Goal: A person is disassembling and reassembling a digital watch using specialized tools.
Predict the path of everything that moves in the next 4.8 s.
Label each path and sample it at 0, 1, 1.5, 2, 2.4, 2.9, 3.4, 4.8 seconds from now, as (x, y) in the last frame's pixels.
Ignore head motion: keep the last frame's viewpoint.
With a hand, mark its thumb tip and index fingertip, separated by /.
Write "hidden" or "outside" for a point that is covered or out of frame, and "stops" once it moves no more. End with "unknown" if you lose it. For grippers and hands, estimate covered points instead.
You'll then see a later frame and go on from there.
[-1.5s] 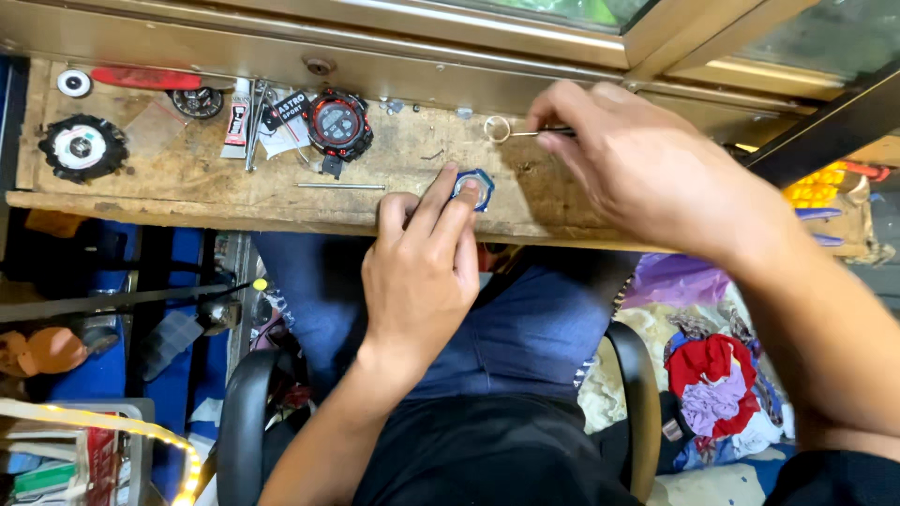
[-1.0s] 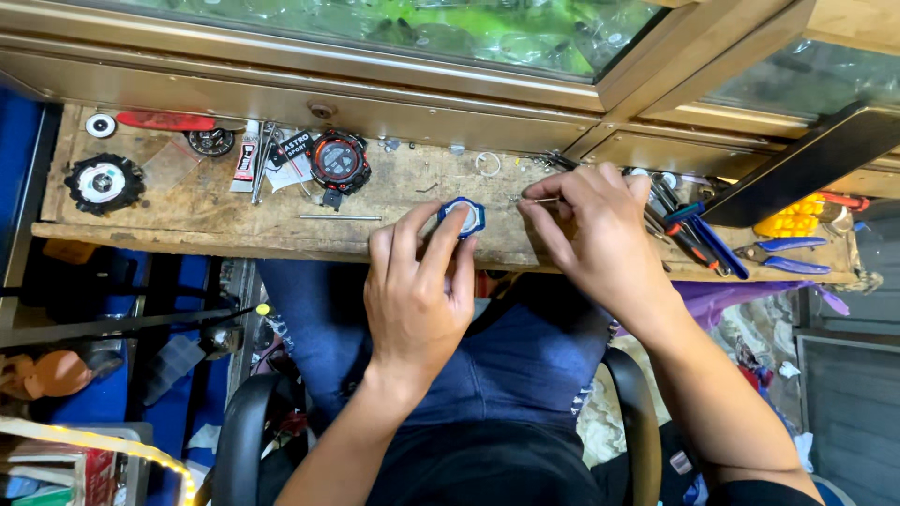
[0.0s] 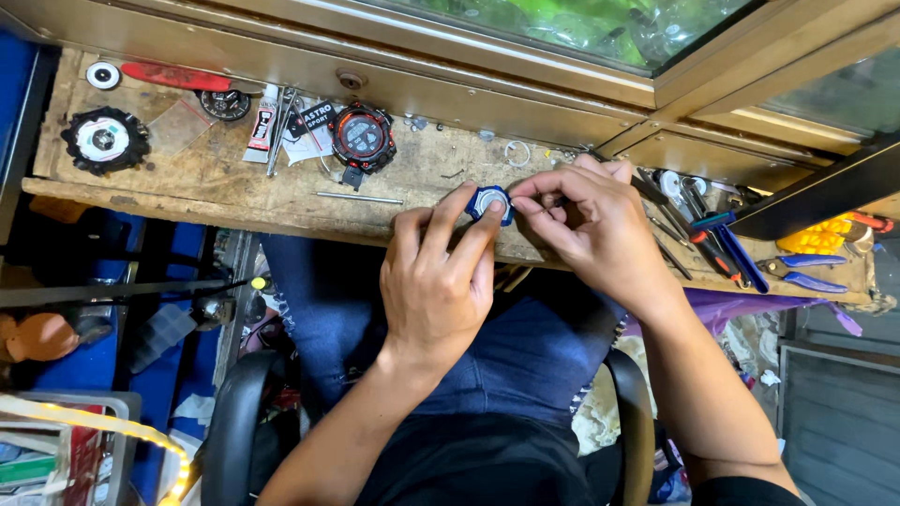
small black precision screwdriver: hidden hidden (588, 174) (550, 171) (550, 174) (544, 179) (543, 182) hidden
right hand: (514, 206)/(516, 199) (513, 210)/(513, 206) (585, 185)/(580, 161) (576, 166)/(568, 155) (571, 163)/(563, 150) (559, 166)/(552, 158) (554, 170)/(553, 163) (519, 192)/(545, 180)

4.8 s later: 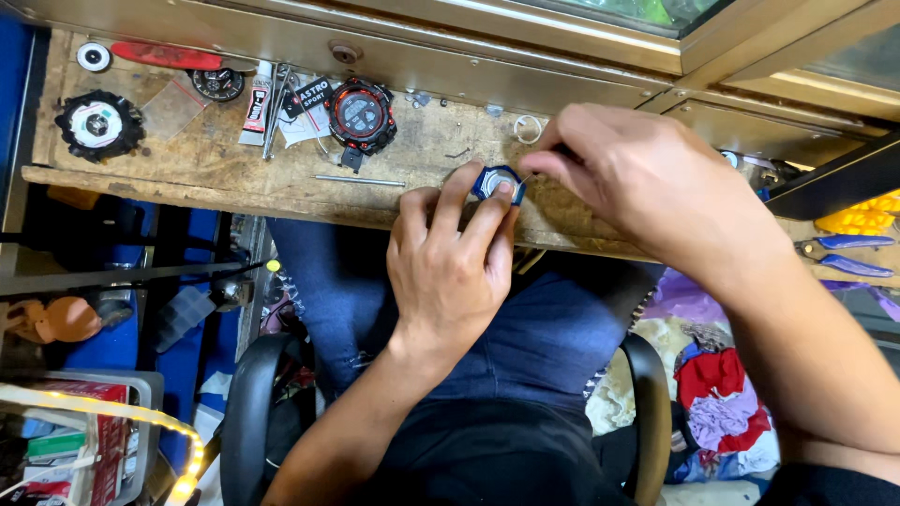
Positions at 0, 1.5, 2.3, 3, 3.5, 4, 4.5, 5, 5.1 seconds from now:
small black precision screwdriver: hidden hidden hidden (594, 168) (590, 164) (571, 183) (564, 187) (560, 193) (561, 193)
left hand: (512, 206)/(510, 190) (511, 208)/(510, 195) (529, 218)/(513, 202) (517, 211)/(512, 184) (512, 206)/(511, 182) stops
right hand: (528, 171)/(557, 157) (558, 179)/(571, 170) (526, 180)/(563, 172) (571, 178)/(571, 162) (555, 179)/(561, 164) (525, 182)/(523, 171) (521, 184)/(522, 173) stops

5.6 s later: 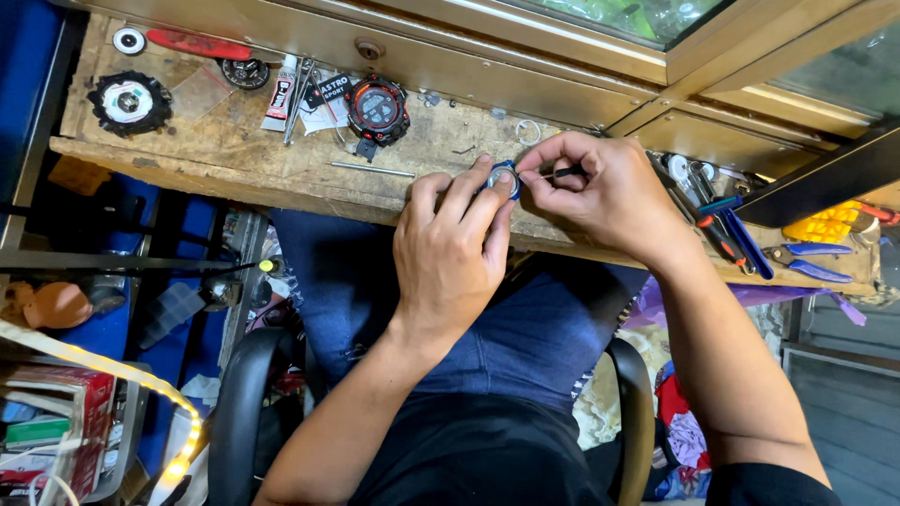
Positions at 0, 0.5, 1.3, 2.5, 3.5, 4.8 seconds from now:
small black precision screwdriver: (564, 171) (569, 169) (562, 172) (571, 192) (585, 159) (556, 140)
left hand: (508, 198)/(507, 180) (507, 198)/(506, 181) (508, 198)/(478, 149) (509, 197)/(485, 156) (507, 197)/(489, 156) (508, 199)/(504, 173)
right hand: (527, 187)/(529, 172) (532, 191)/(529, 174) (527, 189)/(523, 170) (525, 188)/(520, 176) (563, 180)/(566, 134) (564, 136)/(558, 109)

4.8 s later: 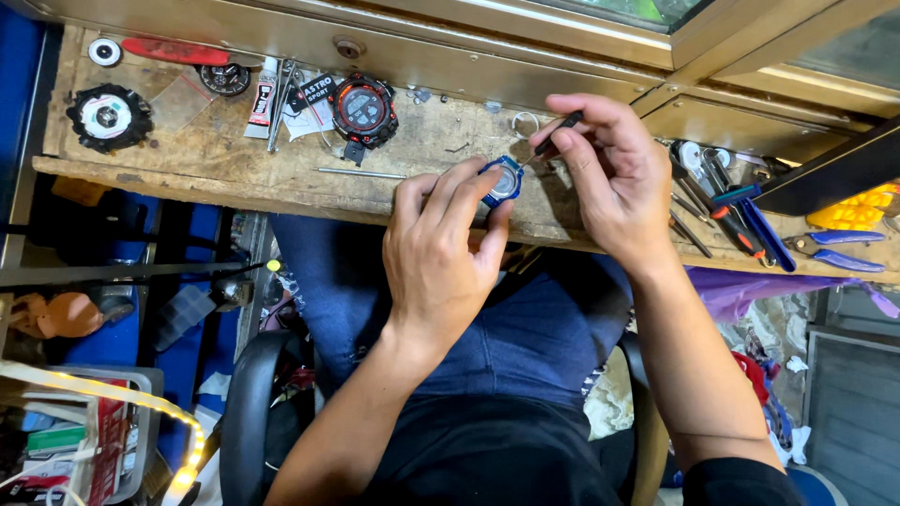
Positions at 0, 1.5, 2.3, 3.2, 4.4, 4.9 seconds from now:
right hand: (562, 132)/(555, 103) (512, 162)/(564, 154) (518, 163)/(559, 153) (524, 162)/(556, 148) (553, 174)/(553, 164) (529, 174)/(533, 162)

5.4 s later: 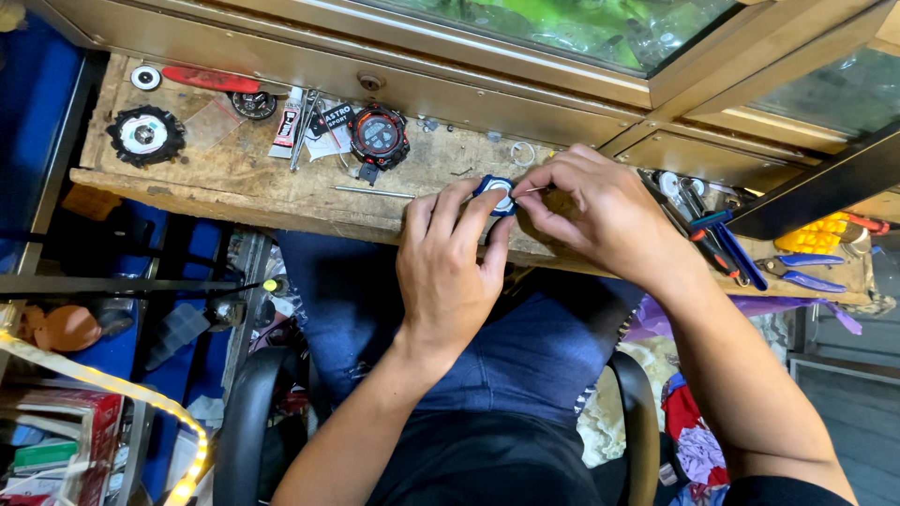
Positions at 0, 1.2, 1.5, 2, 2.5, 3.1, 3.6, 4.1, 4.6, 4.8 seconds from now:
small black precision screwdriver: (548, 187) (571, 176) (575, 181) (568, 181) (559, 175) (563, 177) hidden hidden hidden hidden
right hand: (520, 202)/(526, 193) (521, 202)/(533, 188) (514, 202)/(544, 185) (523, 209)/(546, 187) (522, 204)/(534, 175) (525, 200)/(519, 194) stops

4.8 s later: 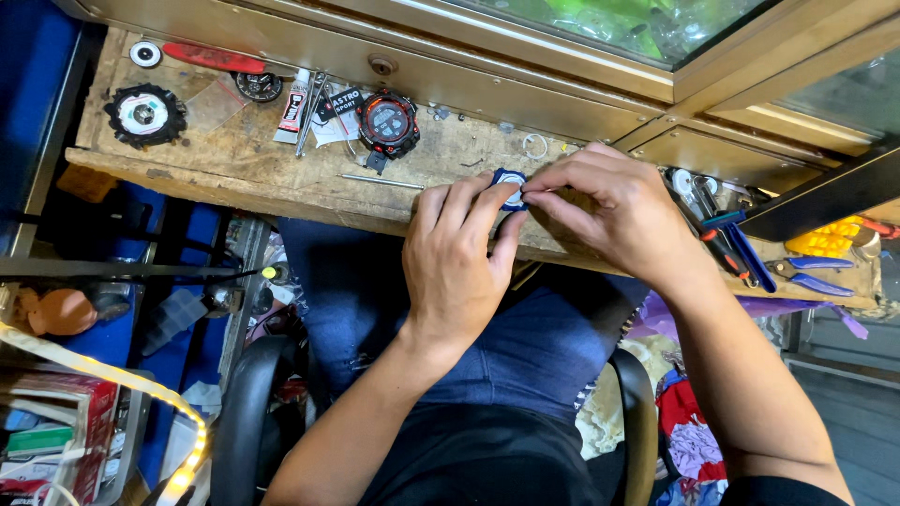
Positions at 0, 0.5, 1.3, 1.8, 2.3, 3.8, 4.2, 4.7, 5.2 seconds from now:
small black precision screwdriver: hidden (578, 182) (575, 181) (572, 177) (574, 174) (607, 140) (594, 157) (581, 165) (575, 167)
left hand: (520, 210)/(512, 187) (519, 211)/(509, 187) (521, 210)/(507, 187) (520, 212)/(507, 186) (521, 212)/(508, 188) (522, 212)/(519, 194) (527, 209)/(523, 191) (534, 205)/(509, 166) (532, 207)/(506, 165)
right hand: (527, 196)/(528, 190) (535, 192)/(538, 181) (531, 198)/(530, 189) (531, 201)/(532, 190) (533, 202)/(530, 186) (606, 167)/(615, 131) (598, 164)/(592, 148) (584, 161)/(571, 150) (577, 161)/(564, 154)

